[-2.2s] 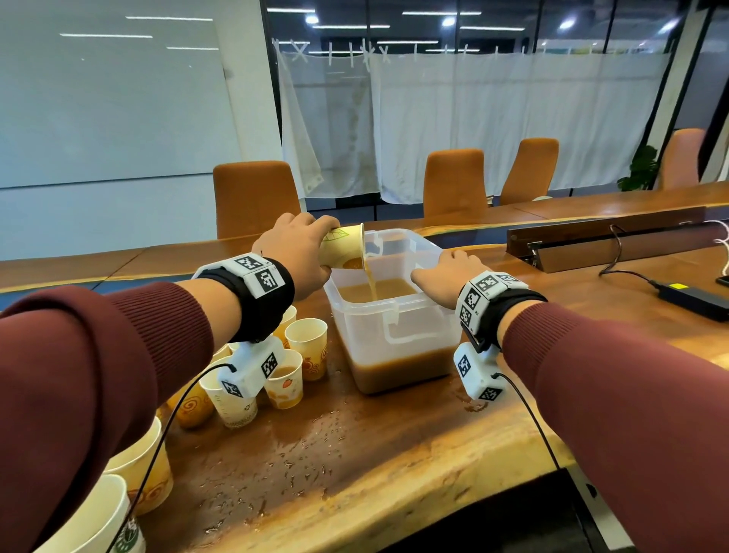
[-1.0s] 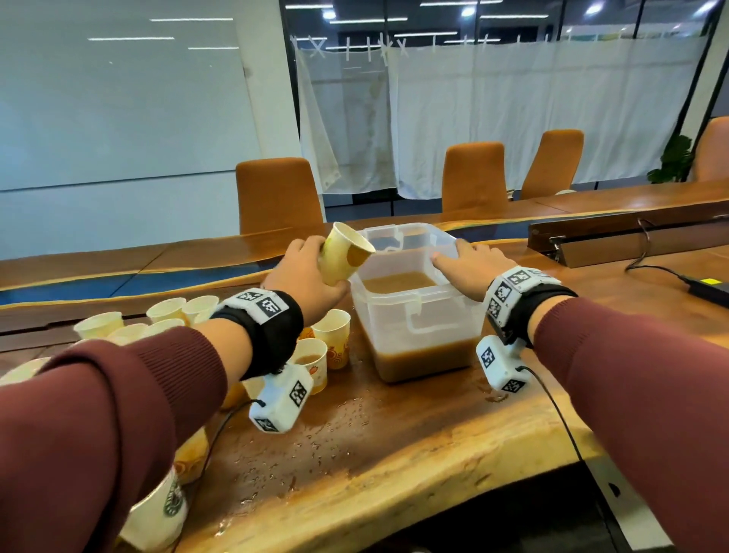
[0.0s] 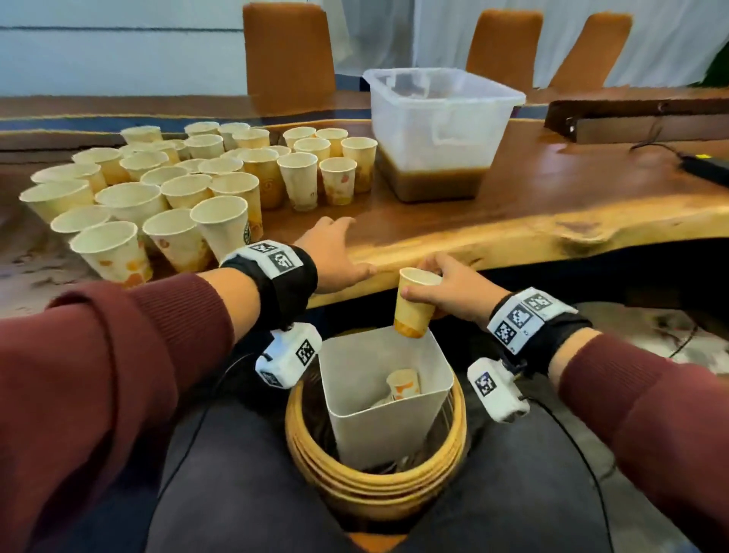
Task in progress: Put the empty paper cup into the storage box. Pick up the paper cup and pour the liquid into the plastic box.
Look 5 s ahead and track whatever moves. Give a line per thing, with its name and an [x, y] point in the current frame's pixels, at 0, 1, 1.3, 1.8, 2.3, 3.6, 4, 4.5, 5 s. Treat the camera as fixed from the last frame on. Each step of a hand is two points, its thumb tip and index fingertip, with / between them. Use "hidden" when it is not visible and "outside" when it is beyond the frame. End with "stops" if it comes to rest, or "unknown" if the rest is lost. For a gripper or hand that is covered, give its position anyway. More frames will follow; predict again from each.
white paper cup with lettering: [298, 180] [303, 179] [309, 184] [376, 121] [398, 34] [397, 47] [393, 52] [397, 51] [399, 54]
left hand: [375, 269]/[350, 219] [306, 171]/[300, 154] [316, 162]/[317, 159] [392, 94]/[388, 74] [428, 24]/[412, 11] [405, 68]/[401, 27] [399, 72]/[398, 28] [398, 74]/[401, 25] [398, 75]/[399, 35]
right hand: [395, 293]/[417, 276] [342, 206]/[344, 220] [347, 192]/[347, 200] [356, 132]/[372, 113] [417, 52]/[411, 30] [462, 89]/[475, 106] stops

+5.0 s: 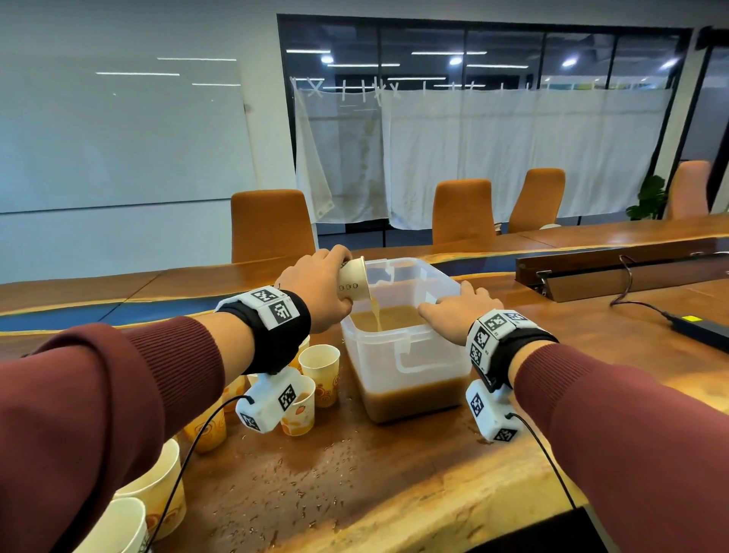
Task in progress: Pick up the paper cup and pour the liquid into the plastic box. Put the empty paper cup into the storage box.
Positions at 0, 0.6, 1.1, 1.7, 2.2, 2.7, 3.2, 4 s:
white paper cup with lettering: [352, 279] [357, 288] [353, 294] [317, 326] [337, 516] outside hidden hidden
white paper cup with green logo: [118, 529] [118, 529] [118, 529] [118, 529] [118, 529] [118, 529] [118, 529] [155, 535]
left hand: [351, 303]/[349, 265] [349, 301]/[360, 267] [341, 309]/[354, 275] [340, 333]/[309, 308] [366, 533]/[328, 488] outside outside outside/[100, 552]
right hand: [426, 305]/[440, 311] [429, 304]/[441, 310] [427, 304]/[439, 311] [433, 288]/[424, 305] [377, 473]/[361, 478] outside outside [142, 534]/[121, 541]

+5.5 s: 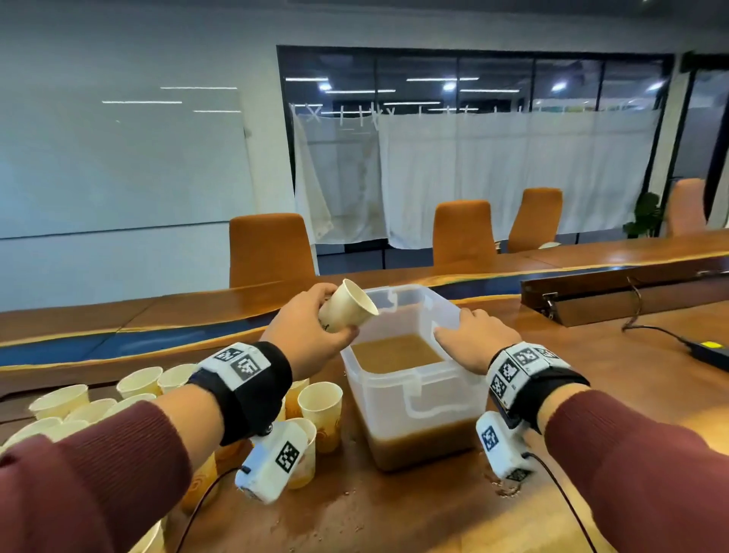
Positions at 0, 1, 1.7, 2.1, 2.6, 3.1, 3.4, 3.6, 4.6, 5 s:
white paper cup with green logo: [347, 307] [351, 305] [357, 303] [365, 310] [340, 319] [288, 460] outside outside hidden hidden
left hand: [361, 329]/[345, 292] [354, 326]/[353, 285] [355, 322]/[362, 275] [341, 332]/[369, 291] [358, 346]/[339, 306] [306, 477]/[270, 435] outside outside [269, 537]/[266, 521] [304, 459]/[286, 432]
right hand: [441, 326]/[462, 314] [444, 331]/[463, 315] [445, 329]/[463, 312] [445, 329]/[464, 312] [453, 319]/[460, 324] [480, 369]/[473, 360] [401, 542]/outside outside [333, 501]/[316, 519] [292, 429]/[285, 434]

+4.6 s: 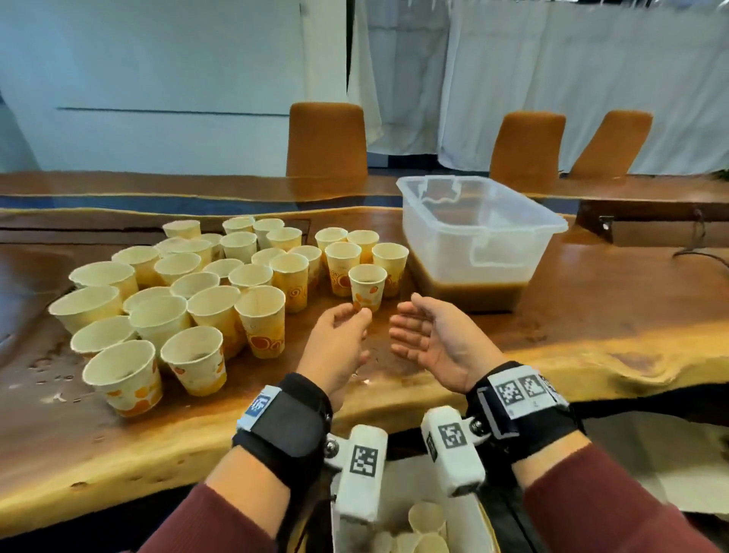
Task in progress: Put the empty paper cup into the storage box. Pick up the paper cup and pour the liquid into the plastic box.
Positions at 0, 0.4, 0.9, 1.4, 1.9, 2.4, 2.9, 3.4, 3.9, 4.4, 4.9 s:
small white and orange paper cup: [367, 287] [365, 280] [369, 280] [410, 195] [426, 181] [433, 167] [429, 167] [429, 167] [431, 175] [437, 179] [444, 186]
left hand: [366, 308]/[361, 303] [378, 285]/[362, 269] [389, 281]/[372, 257] [438, 186]/[415, 173] [452, 189]/[431, 167] [452, 182]/[439, 152] [444, 183]/[434, 149] [440, 184]/[434, 151] [440, 190]/[440, 152] [443, 190]/[451, 150] [437, 199]/[458, 162]
right hand: [411, 297]/[394, 311] [374, 260]/[368, 262] [384, 251]/[371, 261] [511, 169]/[511, 180] [509, 208]/[533, 198] [510, 203]/[534, 197] [510, 206]/[534, 195] stops

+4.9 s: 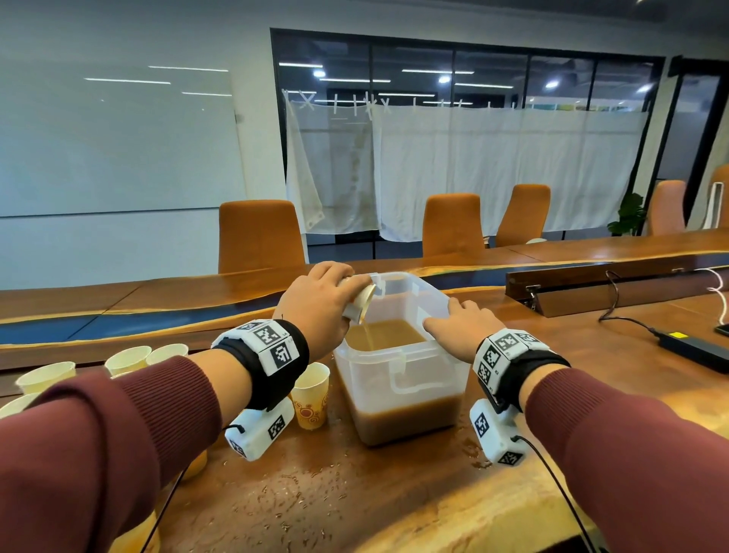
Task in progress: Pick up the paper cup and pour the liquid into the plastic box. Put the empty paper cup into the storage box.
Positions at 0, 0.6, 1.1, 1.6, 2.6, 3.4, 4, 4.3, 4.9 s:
small white and orange paper cup: [357, 301] [340, 301] [306, 382] outside hidden hidden hidden hidden hidden
tall yellow paper cup with red swirls: [116, 524] [116, 524] [116, 524] [116, 524] [116, 524] [128, 511] [204, 480] [270, 400] [333, 304]
left hand: [348, 321]/[364, 280] [353, 324]/[338, 284] [327, 367]/[294, 357] outside outside outside/[91, 522] [226, 521]/[156, 482] [296, 432]/[238, 396] [342, 335]/[315, 299]
right hand: [431, 319]/[451, 300] [432, 318]/[449, 303] [466, 328]/[485, 336] outside outside [124, 550]/[134, 486] [170, 512]/[198, 448] [291, 343]/[293, 357] [422, 315]/[445, 300]

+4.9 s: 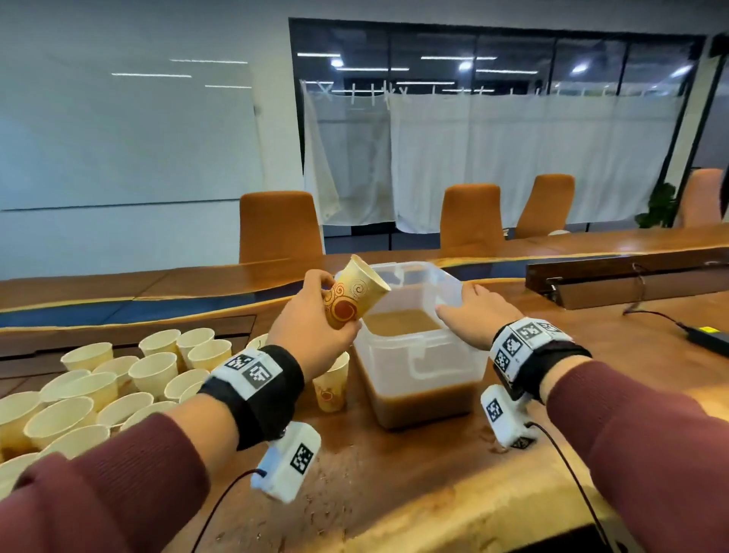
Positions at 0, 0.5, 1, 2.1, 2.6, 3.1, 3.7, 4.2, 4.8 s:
tall yellow paper cup with red swirls: [354, 291] [357, 291] [360, 291] [376, 292] [376, 310] [323, 323] [335, 525] outside hidden
left hand: [363, 320]/[337, 285] [355, 322]/[343, 282] [352, 315]/[348, 275] [351, 300]/[368, 263] [346, 321]/[372, 282] [343, 336]/[309, 319] outside/[335, 543] outside outside
right hand: [441, 304]/[464, 289] [447, 308]/[454, 296] [447, 309]/[454, 302] [448, 308]/[453, 300] [449, 306]/[454, 303] [449, 296]/[456, 291] [399, 499]/[370, 495] outside outside

